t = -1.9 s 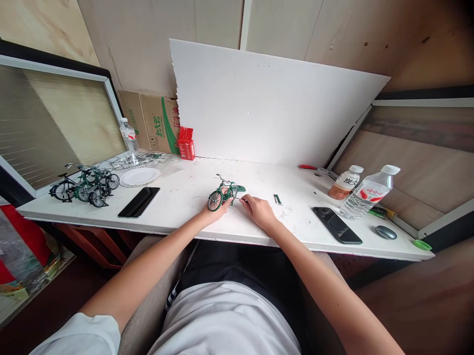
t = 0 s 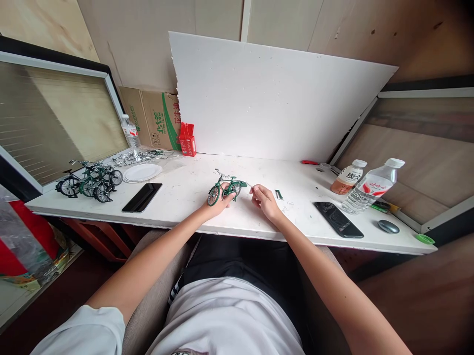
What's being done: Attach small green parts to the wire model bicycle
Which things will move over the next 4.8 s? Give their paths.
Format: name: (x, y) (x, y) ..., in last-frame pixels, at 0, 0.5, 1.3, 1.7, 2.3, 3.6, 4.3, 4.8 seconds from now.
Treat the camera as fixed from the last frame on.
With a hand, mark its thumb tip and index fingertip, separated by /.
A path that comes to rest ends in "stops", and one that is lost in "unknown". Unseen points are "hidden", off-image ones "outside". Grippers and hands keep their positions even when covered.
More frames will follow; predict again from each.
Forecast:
green wire model bicycle: (224, 188) (228, 189) (240, 183) (234, 181) (231, 184) (222, 179) stops
thin dark mini screwdriver: (252, 188) (260, 186) (270, 184) (252, 197) (247, 201) (244, 206) stops
left hand: (236, 193)/(233, 189) (241, 198)/(237, 189) (240, 205)/(239, 186) (238, 192)/(237, 185) (237, 194)/(233, 182) (231, 188)/(223, 184) (233, 190)/(225, 185) (234, 191)/(226, 185)
right hand: (254, 186)/(251, 196) (246, 193)/(257, 195) (255, 187)/(266, 191) (247, 195)/(250, 200) (244, 201)/(247, 205) (247, 197)/(244, 194) (252, 197)/(247, 194) (251, 196)/(254, 200)

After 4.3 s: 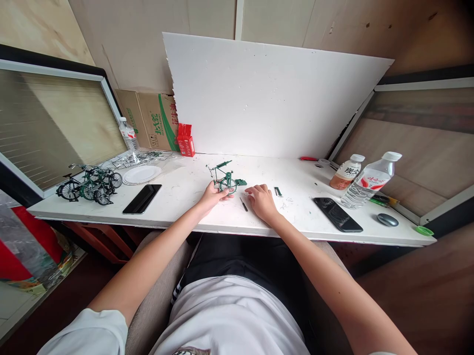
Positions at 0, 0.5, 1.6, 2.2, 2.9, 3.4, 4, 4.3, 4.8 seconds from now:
green wire model bicycle: (221, 178) (222, 178) (224, 179) (225, 180) (226, 181) (227, 181) stops
right hand: (251, 195)/(246, 192) (250, 195)/(253, 198) (247, 197)/(252, 202) (247, 197)/(251, 199) stops

